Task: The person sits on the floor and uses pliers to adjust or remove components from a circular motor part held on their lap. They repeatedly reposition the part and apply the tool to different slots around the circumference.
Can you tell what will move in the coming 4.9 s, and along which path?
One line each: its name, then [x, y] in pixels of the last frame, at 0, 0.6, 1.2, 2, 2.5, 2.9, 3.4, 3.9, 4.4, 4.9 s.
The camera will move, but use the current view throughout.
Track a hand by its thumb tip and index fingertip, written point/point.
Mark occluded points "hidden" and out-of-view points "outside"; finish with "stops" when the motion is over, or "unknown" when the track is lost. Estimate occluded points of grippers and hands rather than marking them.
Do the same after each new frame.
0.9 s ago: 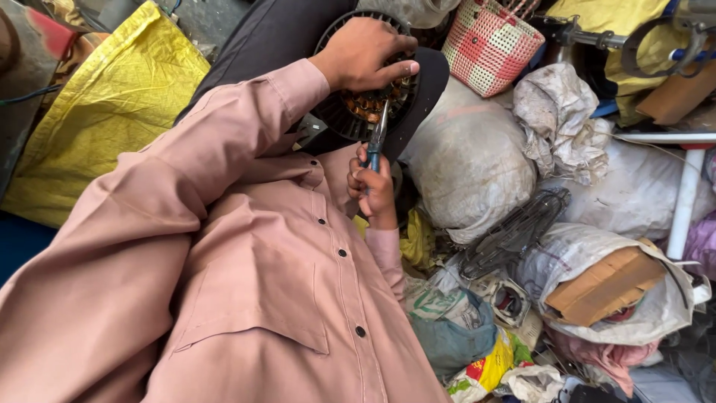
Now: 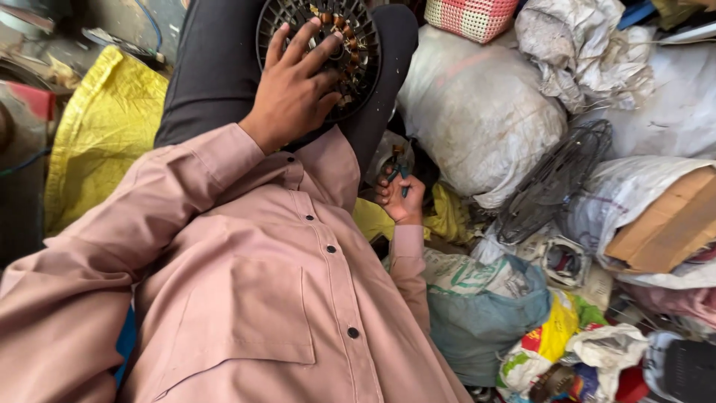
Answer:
blue-handled pliers: [398, 168] [398, 158] [405, 172] [392, 201] [416, 176] [411, 180] stops
round black motor part with copper coils: [319, 56] [322, 56] [344, 59] [356, 46] [358, 56] [348, 51] stops
left hand: [337, 100]/[335, 81] [333, 88]/[332, 82] [347, 85]/[349, 82] [433, 76]/[436, 66] [359, 80]/[367, 75] [366, 73]/[354, 67] [357, 71]/[354, 64] [350, 79]/[348, 76] [359, 79]/[353, 71] [357, 73]/[354, 71]
right hand: [402, 181]/[392, 172] [406, 168]/[388, 156] [409, 181]/[391, 165] [397, 213]/[385, 191] [417, 200]/[402, 175] [411, 203]/[398, 179] stops

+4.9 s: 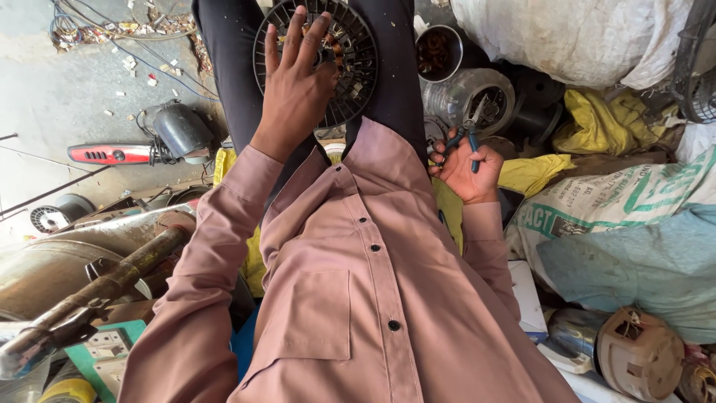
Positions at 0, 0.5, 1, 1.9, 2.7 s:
blue-handled pliers: [467, 131] [466, 130] [480, 136] [368, 135] [395, 129]
left hand: [331, 78]/[329, 78] [332, 77]/[329, 75] [457, 42]/[456, 30] [341, 87]/[337, 85] [387, 68]/[387, 63]
right hand: [476, 154]/[454, 137] [475, 154]/[454, 137] [484, 164]/[466, 144] [391, 164]/[364, 152] [414, 161]/[386, 145]

